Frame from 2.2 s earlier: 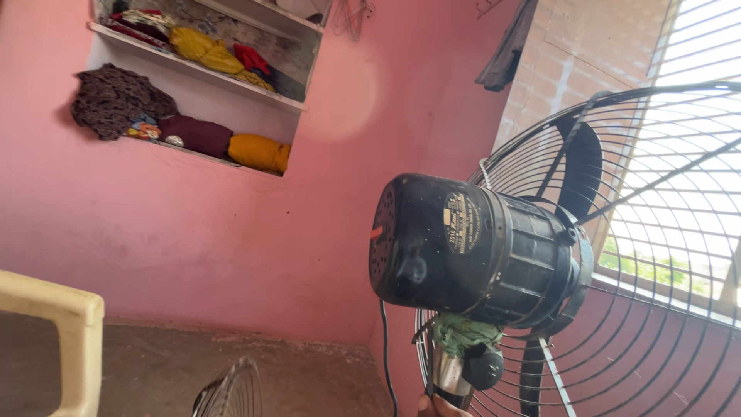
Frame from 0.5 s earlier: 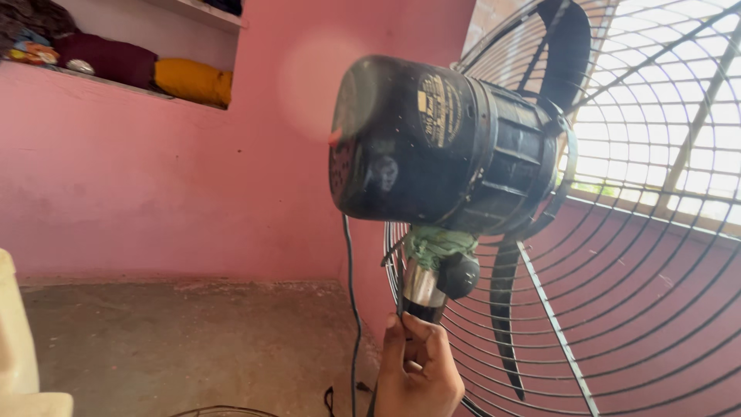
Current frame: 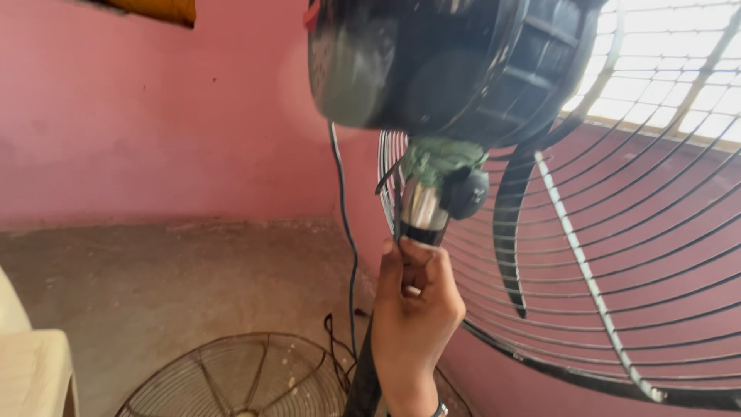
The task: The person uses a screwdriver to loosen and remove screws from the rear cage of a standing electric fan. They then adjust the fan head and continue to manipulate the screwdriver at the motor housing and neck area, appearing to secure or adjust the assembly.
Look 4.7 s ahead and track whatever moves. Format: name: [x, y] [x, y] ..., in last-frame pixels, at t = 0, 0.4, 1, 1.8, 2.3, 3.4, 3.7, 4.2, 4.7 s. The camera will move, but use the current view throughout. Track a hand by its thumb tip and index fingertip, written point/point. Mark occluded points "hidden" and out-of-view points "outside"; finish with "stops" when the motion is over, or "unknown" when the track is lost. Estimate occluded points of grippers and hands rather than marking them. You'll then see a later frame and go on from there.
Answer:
black pedestal fan: [509, 64] [519, 59] [515, 48] [527, 30] [515, 40] [510, 42] [515, 44] [506, 51] [501, 48]
thin black screwdriver: [397, 222] [403, 202] [405, 194] [406, 194] [423, 199] [433, 215] [438, 211] [432, 201] [420, 194]
left hand: [322, 305]/[324, 298] [361, 221]/[368, 209] [394, 184]/[403, 191] [413, 144]/[412, 136] [419, 144]/[419, 146] [435, 156]/[432, 157] [432, 156]/[438, 161] [408, 162]/[415, 150] [407, 151]/[407, 144]
right hand: [393, 249]/[402, 248] [395, 233]/[403, 230] [392, 209]/[403, 202] [398, 217]/[411, 184] [415, 222]/[428, 195] [423, 240]/[442, 207] [430, 236]/[445, 211] [431, 233]/[445, 208] [415, 228]/[425, 200]

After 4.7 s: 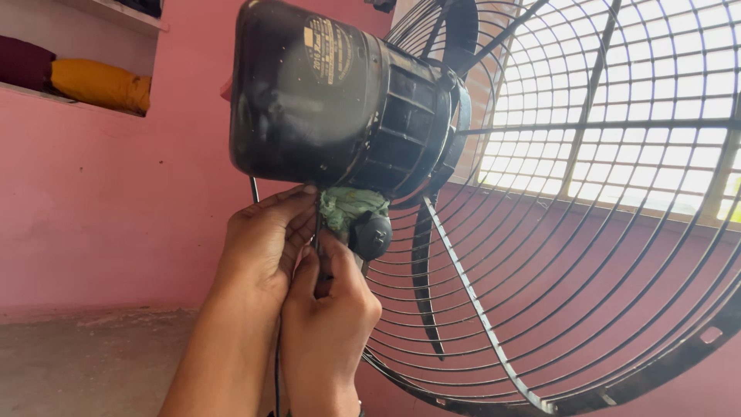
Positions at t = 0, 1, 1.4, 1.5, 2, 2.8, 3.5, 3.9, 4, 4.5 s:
right hand: [309, 256]/[319, 232] [306, 250]/[310, 231] [305, 251]/[312, 232] [305, 252]/[311, 234] [308, 249]/[317, 225] [310, 249]/[306, 232] [304, 238]/[297, 229] [303, 247]/[298, 233] [303, 241]/[296, 229] [303, 234]/[297, 225]

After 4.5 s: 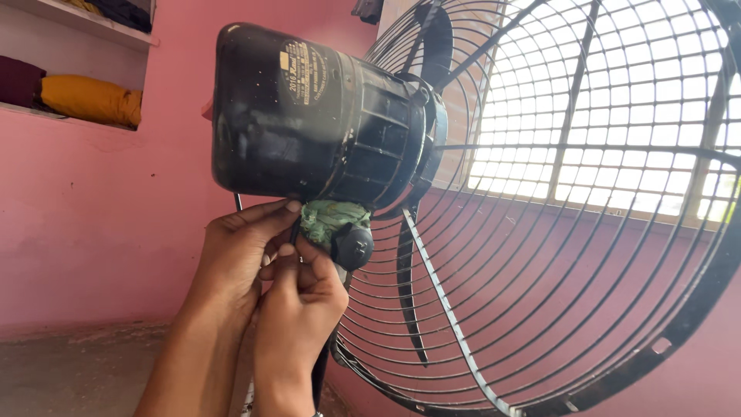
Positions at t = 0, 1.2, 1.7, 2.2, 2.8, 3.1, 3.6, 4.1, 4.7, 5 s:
thin black screwdriver: [294, 232] [294, 234] [293, 233] [291, 244] [291, 243] [292, 239] [295, 245] [290, 232] [299, 237] [301, 249]
left hand: [292, 209]/[297, 209] [295, 208]/[298, 211] [296, 210]/[292, 211] [295, 209]/[299, 212] [291, 206]/[298, 208] [293, 207]/[301, 208] [293, 209]/[304, 209] [277, 205]/[296, 215] [285, 210]/[306, 208] [289, 215]/[306, 208]
right hand: [287, 246]/[280, 237] [288, 253]/[285, 242] [283, 253]/[294, 232] [288, 265]/[299, 232] [286, 269]/[297, 235] [285, 268]/[293, 239] [289, 274]/[301, 242] [283, 265]/[297, 230] [298, 258]/[321, 242] [296, 279]/[315, 241]

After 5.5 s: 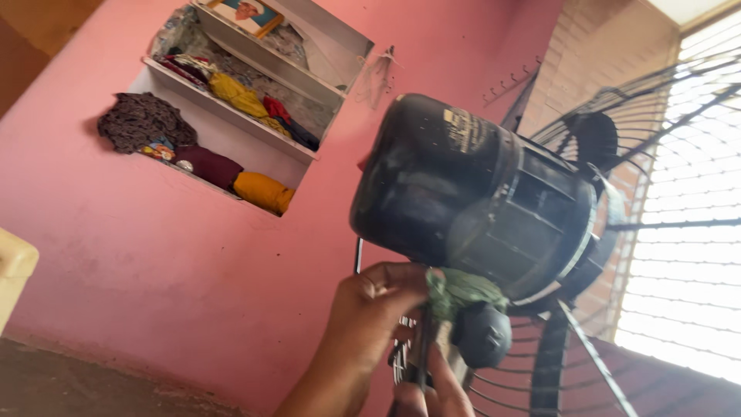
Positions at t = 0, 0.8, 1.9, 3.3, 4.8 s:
black pedestal fan: [515, 208] [517, 207] [474, 206] [468, 200] [463, 204]
left hand: [430, 280]/[431, 283] [442, 300]/[438, 289] [419, 315]/[433, 295] [442, 321]/[442, 289] [434, 315]/[438, 297]
right hand: [416, 362]/[435, 331] [422, 348]/[440, 327] [394, 329]/[397, 305] [461, 331]/[441, 279] [440, 337]/[416, 285]

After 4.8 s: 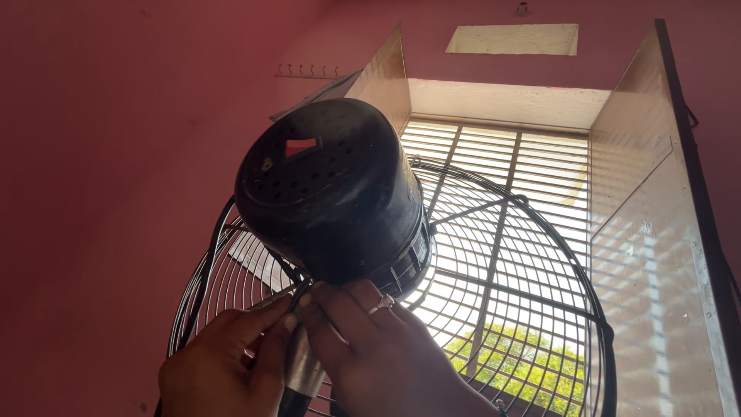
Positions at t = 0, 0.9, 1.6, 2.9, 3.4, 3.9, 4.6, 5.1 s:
left hand: [284, 322]/[287, 302] [274, 332]/[277, 299] [291, 321]/[288, 300] [255, 354]/[262, 305] [257, 359]/[265, 302] stops
right hand: [331, 358]/[311, 302] [323, 378]/[311, 298] [324, 381]/[312, 309] [326, 373]/[315, 311] [324, 372]/[314, 311] [323, 375]/[315, 312] [325, 379]/[316, 313] [326, 384]/[316, 315]

